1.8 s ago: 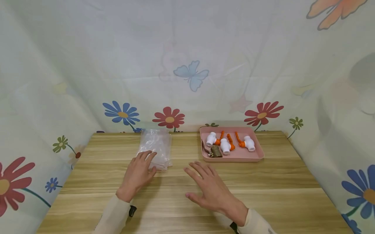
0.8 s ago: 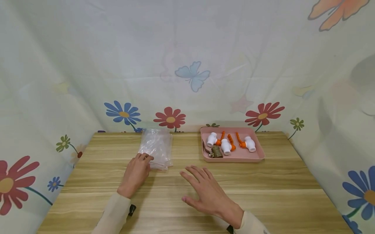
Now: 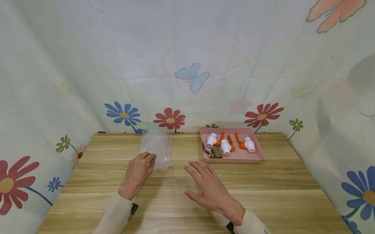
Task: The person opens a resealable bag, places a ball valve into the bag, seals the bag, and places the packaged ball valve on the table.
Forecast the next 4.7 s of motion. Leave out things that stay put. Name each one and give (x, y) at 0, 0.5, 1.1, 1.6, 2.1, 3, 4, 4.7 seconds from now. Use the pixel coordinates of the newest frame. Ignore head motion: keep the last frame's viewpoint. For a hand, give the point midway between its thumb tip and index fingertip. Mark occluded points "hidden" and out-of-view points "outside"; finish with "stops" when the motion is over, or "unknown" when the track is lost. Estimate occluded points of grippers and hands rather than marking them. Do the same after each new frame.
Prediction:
clear resealable plastic bag with red zip strip: (156, 148) (158, 148) (164, 147) (177, 149) (187, 147) (192, 153) (197, 151) (194, 155)
left hand: (159, 157) (163, 155) (172, 156) (182, 156) (190, 157) (193, 162) (185, 162) (183, 161)
right hand: (187, 177) (188, 171) (194, 162) (195, 160) (197, 159) (208, 164) (218, 162) (214, 161)

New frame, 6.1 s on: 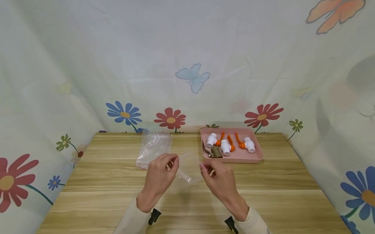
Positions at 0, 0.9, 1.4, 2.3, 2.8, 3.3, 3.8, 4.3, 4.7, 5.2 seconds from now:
clear resealable plastic bag with red zip strip: (187, 173) (180, 177) (179, 177) stops
brass ball valve with lever handle: (216, 151) (216, 151) (216, 151) (216, 151) (216, 151) (216, 151) (208, 154) (203, 151) (204, 151) (206, 151)
right hand: (204, 165) (201, 164) (210, 153) (206, 138) (207, 140) (208, 142) (206, 145) (208, 145) (208, 146) (207, 142)

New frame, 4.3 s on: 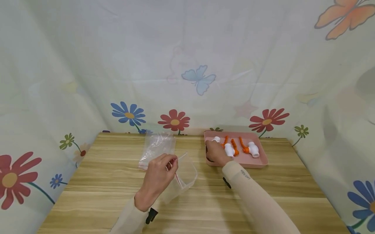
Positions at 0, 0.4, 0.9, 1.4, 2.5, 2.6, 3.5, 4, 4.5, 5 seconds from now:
brass ball valve with lever handle: (209, 155) (210, 155) (211, 154) (220, 157) (222, 146) (221, 146) (218, 147) (215, 151) (207, 158) (197, 166)
right hand: (211, 149) (211, 149) (211, 145) (214, 141) (224, 133) (223, 132) (224, 136) (223, 142) (214, 150) (206, 160)

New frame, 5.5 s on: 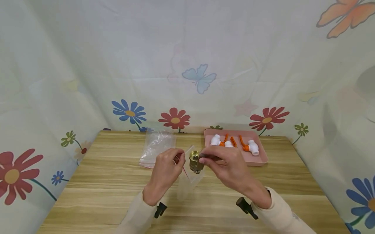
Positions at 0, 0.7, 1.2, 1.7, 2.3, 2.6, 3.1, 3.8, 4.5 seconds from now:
clear resealable plastic bag with red zip strip: (188, 177) (190, 178) (191, 176) (192, 173) (192, 171) (190, 170) (191, 167) stops
brass ball valve with lever handle: (196, 162) (194, 165) (193, 169) (192, 176) (190, 178) (186, 178) (184, 176) (183, 174) (189, 174)
left hand: (188, 154) (189, 154) (189, 154) (190, 153) (190, 151) (188, 150) (186, 147) stops
right hand: (202, 159) (195, 160) (193, 161) (196, 166) (197, 166) (197, 163) (203, 158) (203, 160) (203, 157)

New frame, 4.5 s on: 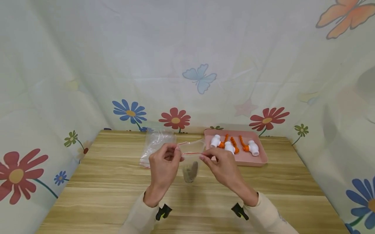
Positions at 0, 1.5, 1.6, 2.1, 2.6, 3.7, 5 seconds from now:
clear resealable plastic bag with red zip strip: (192, 164) (201, 166) stops
brass ball valve with lever handle: (189, 174) (204, 176) (204, 175) (204, 179) stops
left hand: (183, 148) (197, 148) (199, 147) (206, 150) (205, 154) (203, 156) (198, 157)
right hand: (203, 157) (210, 151) (210, 151) (208, 152) (208, 153) (209, 154) (211, 153)

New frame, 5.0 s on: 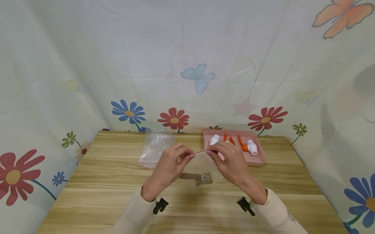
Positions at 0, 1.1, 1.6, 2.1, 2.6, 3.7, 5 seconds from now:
brass ball valve with lever handle: (203, 179) (206, 179) (209, 176) (210, 176) (211, 177) stops
left hand: (197, 156) (194, 157) (193, 156) (192, 157) (192, 157) (188, 158) (185, 156)
right hand: (209, 152) (212, 151) (216, 149) (217, 149) (217, 148) (219, 147) (220, 146)

